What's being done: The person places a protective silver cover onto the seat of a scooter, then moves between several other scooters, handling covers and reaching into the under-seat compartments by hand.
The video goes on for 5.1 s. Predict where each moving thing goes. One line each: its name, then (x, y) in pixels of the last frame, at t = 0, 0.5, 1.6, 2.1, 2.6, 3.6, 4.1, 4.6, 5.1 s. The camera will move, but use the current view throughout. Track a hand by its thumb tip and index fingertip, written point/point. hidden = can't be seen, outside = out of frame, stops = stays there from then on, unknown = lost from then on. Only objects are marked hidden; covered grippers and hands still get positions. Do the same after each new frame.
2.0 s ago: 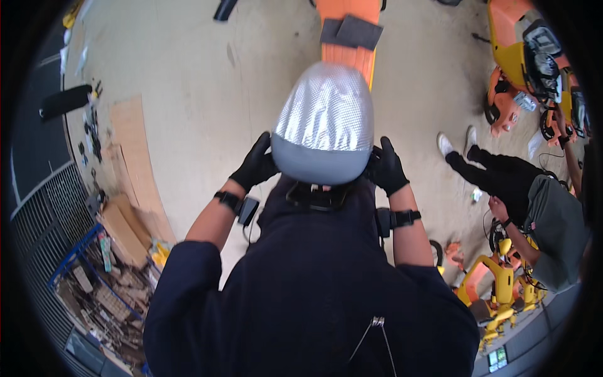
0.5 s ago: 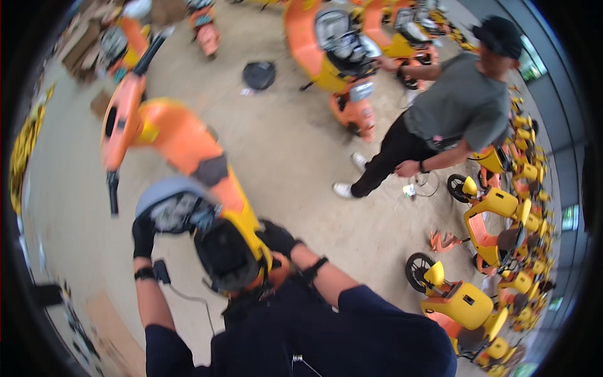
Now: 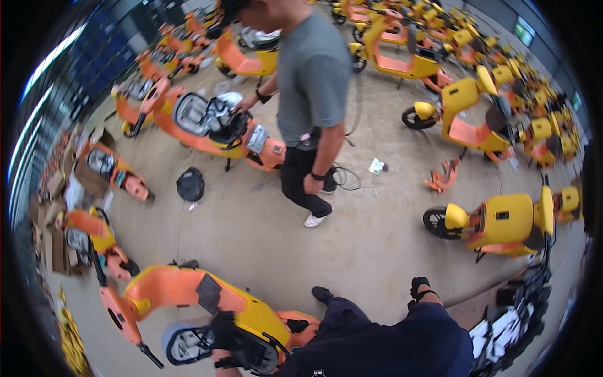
left hand: (232, 317)/(232, 318) (303, 290)/(307, 300) (302, 147)/(306, 149) (296, 148)/(299, 150) (293, 118)/(299, 118) (261, 91)/(267, 91) (270, 68)/(275, 71) (288, 63)/(292, 64) (297, 59)/(298, 60)
right hand: (410, 284)/(409, 287) (393, 272)/(396, 263) (411, 165)/(411, 169) (381, 114)/(382, 116) (336, 64)/(341, 64) (304, 51)/(305, 53) (337, 59)/(338, 60) (352, 54)/(352, 56) (347, 50)/(348, 51)

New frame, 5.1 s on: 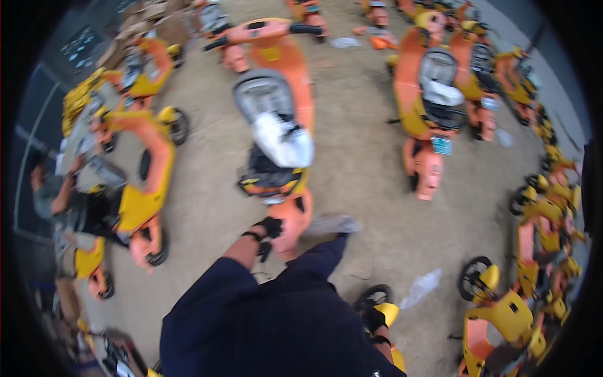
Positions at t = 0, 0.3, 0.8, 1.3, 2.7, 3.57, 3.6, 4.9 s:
silver seat cover with white lining and black straps: (442, 93) (442, 93) (442, 93) (442, 93) (438, 105) (483, 76) (482, 76) (464, 53)
left hand: (284, 229)/(280, 231) (288, 204)/(289, 210) (369, 113)/(368, 122) (413, 55)/(406, 53) (421, 28)/(421, 25) (468, 81)/(475, 80) (468, 81)/(475, 80) (464, 76)/(466, 80)
right hand: (367, 309)/(366, 311) (404, 264)/(402, 264) (443, 161)/(444, 162) (436, 107)/(444, 102) (421, 110)/(425, 123) (473, 112)/(482, 117) (477, 115)/(488, 124) (467, 79)/(466, 76)

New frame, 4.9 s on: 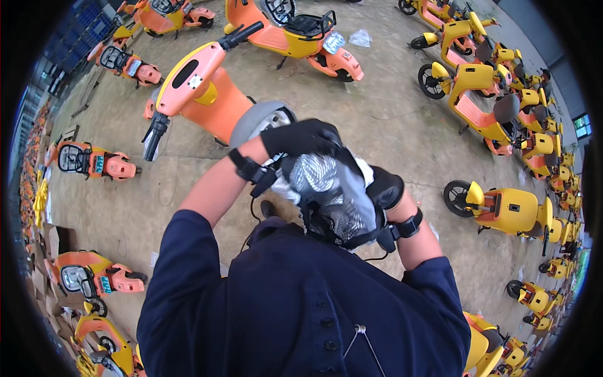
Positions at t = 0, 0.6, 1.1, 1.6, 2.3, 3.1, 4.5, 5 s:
silver seat cover with white lining and black straps: (330, 193) (347, 169) (332, 188) (325, 174) (326, 187) (311, 152) (309, 126) (312, 160)
left hand: (331, 154)/(337, 150) (331, 128)/(318, 104) (325, 143)/(330, 153) (330, 130)/(330, 115) (306, 148)/(301, 112) (280, 106)/(293, 107) (232, 117)/(257, 113) (309, 128)/(309, 96)
right hand: (357, 199)/(344, 174) (392, 181)/(386, 155) (366, 179)/(368, 169) (342, 154)/(344, 135) (367, 159)/(343, 149) (367, 169)/(373, 160) (380, 135)/(357, 116) (346, 138)/(338, 129)

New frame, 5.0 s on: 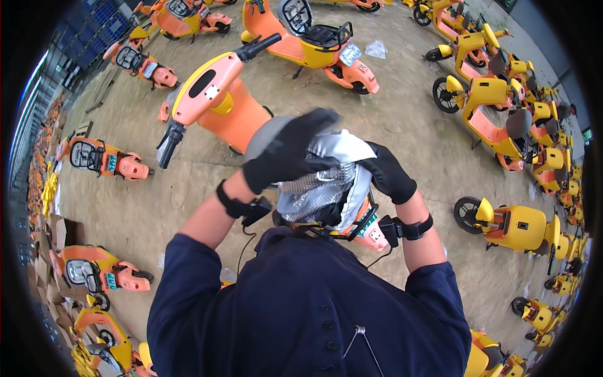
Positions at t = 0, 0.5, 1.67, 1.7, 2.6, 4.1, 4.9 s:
silver seat cover with white lining and black straps: (325, 181) (327, 199) (338, 170) (338, 167) (294, 158) (340, 190) (351, 184)
left hand: (323, 149)/(324, 116) (332, 166)/(339, 158) (324, 158)/(330, 153) (323, 156)/(329, 151) (209, 116)/(228, 107) (276, 124)/(280, 116) (322, 117)/(329, 108)
right hand: (358, 160)/(351, 150) (348, 198)/(367, 173) (399, 173)/(384, 167) (391, 178)/(378, 170) (379, 128)/(356, 121) (395, 174)/(387, 147) (401, 153)/(391, 141)

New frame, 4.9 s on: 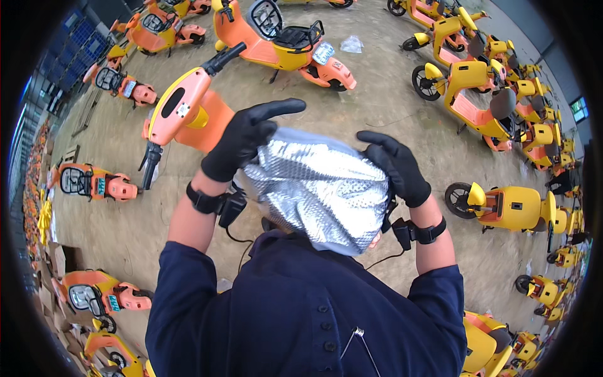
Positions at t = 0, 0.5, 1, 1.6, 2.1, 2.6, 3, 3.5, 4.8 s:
silver seat cover with white lining and black straps: (320, 190) (304, 148) (311, 171) (317, 187) (309, 156) (306, 158) (326, 184) (343, 196) (404, 186)
left hand: (279, 127)/(292, 114) (252, 119)/(260, 101) (244, 133)/(255, 122) (310, 137)/(315, 123) (257, 96)/(277, 86) (202, 107)/(219, 95) (261, 151)/(266, 118) (308, 158)/(312, 147) (364, 169)/(361, 133)
right hand: (372, 152)/(361, 140) (364, 152)/(366, 140) (371, 145)/(367, 133) (364, 167)/(345, 154) (367, 164)/(361, 147) (408, 166)/(384, 156) (398, 150)/(369, 146) (405, 155)/(385, 155) (431, 150)/(416, 142)

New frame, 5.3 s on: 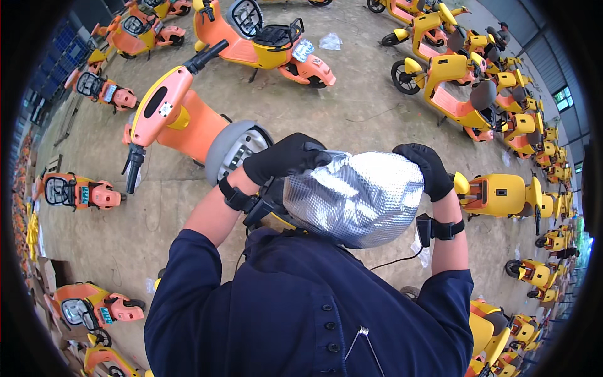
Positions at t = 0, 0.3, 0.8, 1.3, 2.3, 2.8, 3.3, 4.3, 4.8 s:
silver seat cover with white lining and black straps: (353, 196) (338, 178) (345, 156) (347, 168) (329, 184) (322, 183) (302, 151) (304, 186) (324, 197)
left hand: (327, 163)/(322, 162) (303, 137)/(293, 143) (286, 137)/(290, 130) (307, 170)/(319, 159) (336, 157)/(339, 151) (295, 167)/(308, 146) (214, 94)/(230, 91) (277, 130)/(282, 119) (278, 161)/(282, 146)
right hand: (402, 166)/(397, 154) (410, 154)/(384, 155) (394, 164)/(393, 157) (396, 166)/(403, 143) (370, 152)/(365, 137) (353, 180)/(344, 178) (402, 147)/(370, 144) (349, 188)/(329, 178) (352, 179)/(336, 164)

